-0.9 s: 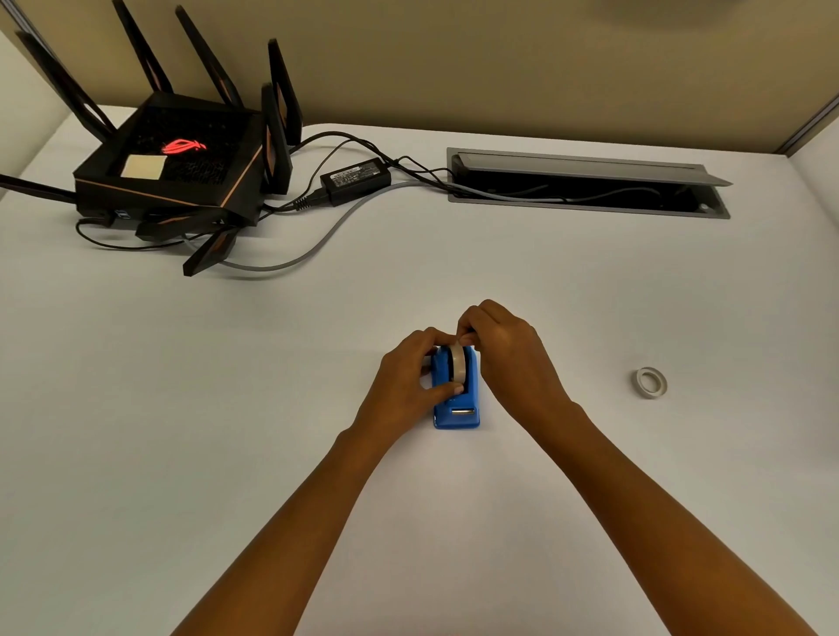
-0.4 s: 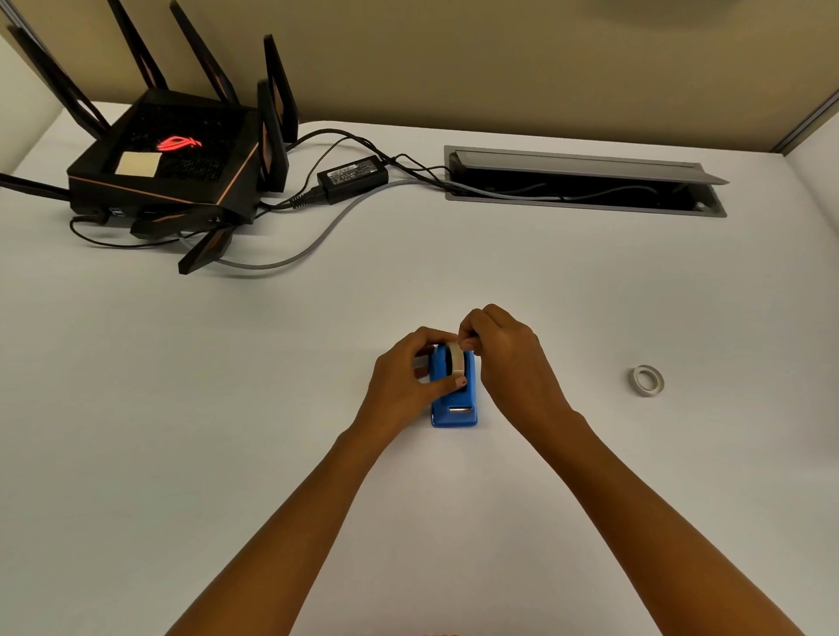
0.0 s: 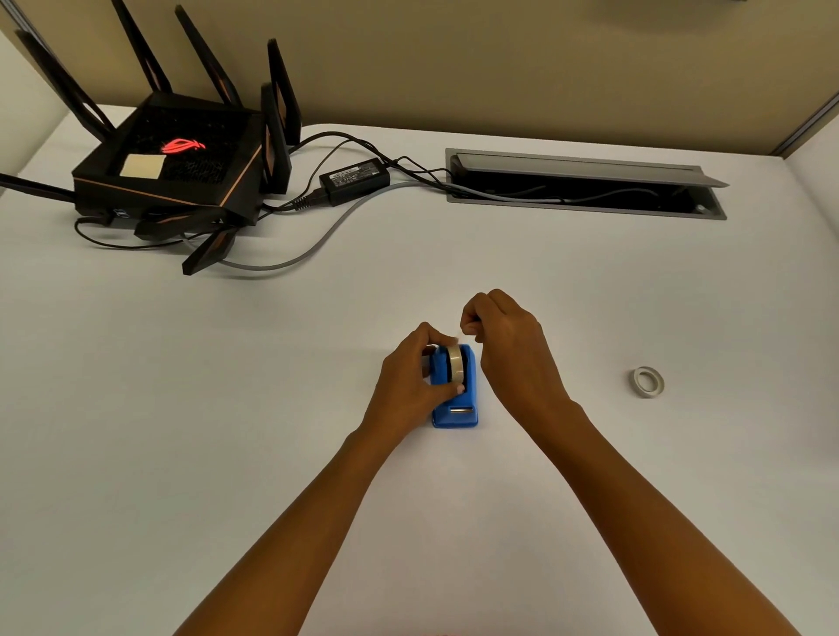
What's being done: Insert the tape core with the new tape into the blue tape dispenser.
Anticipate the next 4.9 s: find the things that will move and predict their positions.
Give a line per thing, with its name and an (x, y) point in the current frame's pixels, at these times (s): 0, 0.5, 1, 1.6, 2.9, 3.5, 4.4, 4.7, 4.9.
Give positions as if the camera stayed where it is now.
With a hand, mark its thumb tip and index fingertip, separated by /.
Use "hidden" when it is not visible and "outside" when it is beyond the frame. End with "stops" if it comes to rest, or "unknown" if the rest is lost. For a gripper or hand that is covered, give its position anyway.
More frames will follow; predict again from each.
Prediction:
left hand: (468, 383)/(445, 345) (471, 379)/(448, 345) (464, 388)/(451, 342) (457, 392)/(449, 341) stops
right hand: (485, 335)/(470, 326) (474, 352)/(473, 350) (478, 406)/(474, 391) (471, 430)/(474, 410) (459, 438)/(465, 428) (463, 427)/(463, 424) (464, 435)/(463, 427) (461, 443)/(462, 433) (468, 438)/(479, 427)

